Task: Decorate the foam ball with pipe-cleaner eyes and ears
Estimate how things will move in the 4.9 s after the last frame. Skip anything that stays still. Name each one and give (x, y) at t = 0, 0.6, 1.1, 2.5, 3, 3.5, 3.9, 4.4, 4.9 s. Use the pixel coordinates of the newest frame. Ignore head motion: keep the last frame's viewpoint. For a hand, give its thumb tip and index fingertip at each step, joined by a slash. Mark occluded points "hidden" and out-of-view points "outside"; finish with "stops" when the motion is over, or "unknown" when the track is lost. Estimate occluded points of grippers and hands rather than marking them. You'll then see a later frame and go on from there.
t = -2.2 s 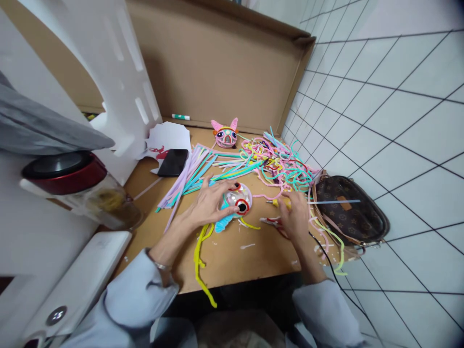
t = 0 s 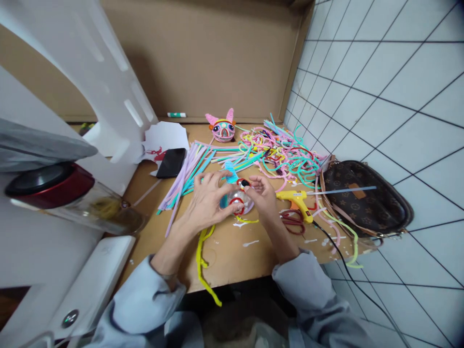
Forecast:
ball head with blue ears and red-rimmed eyes: (238, 198) (240, 202) (242, 199) (225, 192) stops
left hand: (243, 205)/(239, 190) (242, 212)/(243, 195) (232, 206)/(223, 182) (219, 190)/(218, 179) unknown
right hand: (246, 187)/(249, 180) (248, 195)/(254, 186) (248, 194)/(253, 180) (231, 189)/(237, 184) unknown

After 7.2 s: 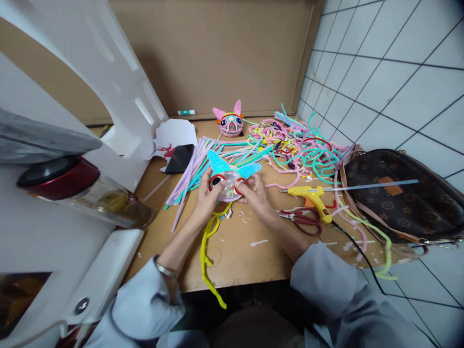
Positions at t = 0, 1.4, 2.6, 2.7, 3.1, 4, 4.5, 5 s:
left hand: (224, 182)/(219, 166) (231, 189)/(218, 169) (233, 189)/(219, 169) (233, 189)/(219, 169) (232, 190)/(219, 169) (242, 195)/(227, 182) stops
right hand: (235, 183)/(244, 180) (239, 179)/(246, 180) (240, 181)/(246, 180) (240, 181)/(247, 180) (240, 181)/(246, 181) (246, 182)/(255, 178) stops

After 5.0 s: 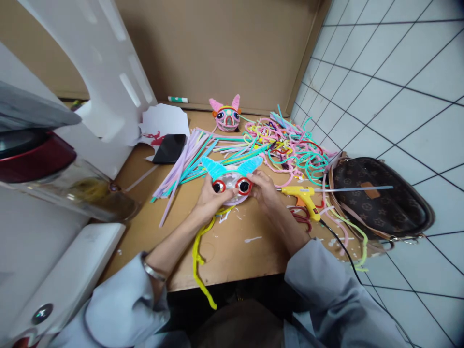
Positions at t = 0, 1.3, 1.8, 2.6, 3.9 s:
right hand: (246, 175)/(251, 176) (237, 183)/(249, 173) (238, 185)/(250, 175) (239, 178)/(248, 173) (245, 180)/(251, 171)

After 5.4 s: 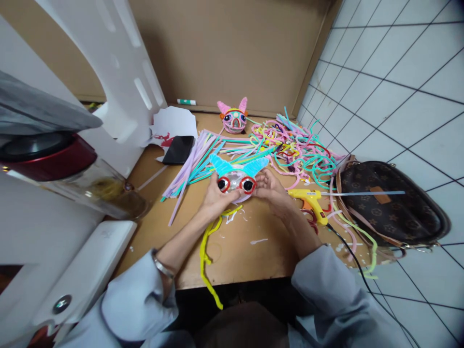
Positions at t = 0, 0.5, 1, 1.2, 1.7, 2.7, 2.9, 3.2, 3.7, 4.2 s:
left hand: (243, 190)/(226, 173) (242, 190)/(227, 174) (244, 191)/(228, 175) (244, 191)/(228, 177) (244, 192)/(228, 176) (248, 194)/(229, 177) (239, 183)/(229, 178) (231, 175)/(227, 177) (232, 177)/(225, 178) (228, 177)/(225, 175)
right hand: (250, 192)/(257, 174) (248, 194)/(257, 179) (251, 194)/(258, 178) (251, 194)/(258, 179) (249, 195)/(258, 179) (262, 172)/(265, 183) (256, 175)/(260, 181) (255, 177)/(261, 181) (251, 178)/(255, 178) (254, 174)/(260, 181)

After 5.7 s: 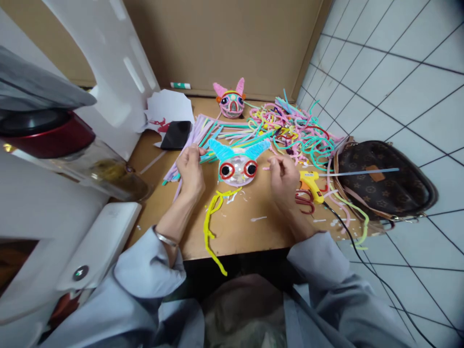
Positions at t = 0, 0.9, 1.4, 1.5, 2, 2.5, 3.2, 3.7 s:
left hand: (195, 142)/(202, 157) (198, 147)/(198, 151) (200, 145)/(199, 151) (199, 143)/(199, 151) (194, 144)/(200, 157) (200, 149)/(204, 154) stops
right hand: (273, 161)/(265, 165) (248, 200)/(239, 190) (257, 199)/(253, 204) (257, 195)/(253, 201) (250, 196)/(246, 198) (265, 200)/(260, 211) (274, 207)/(270, 215) (283, 193)/(286, 207)

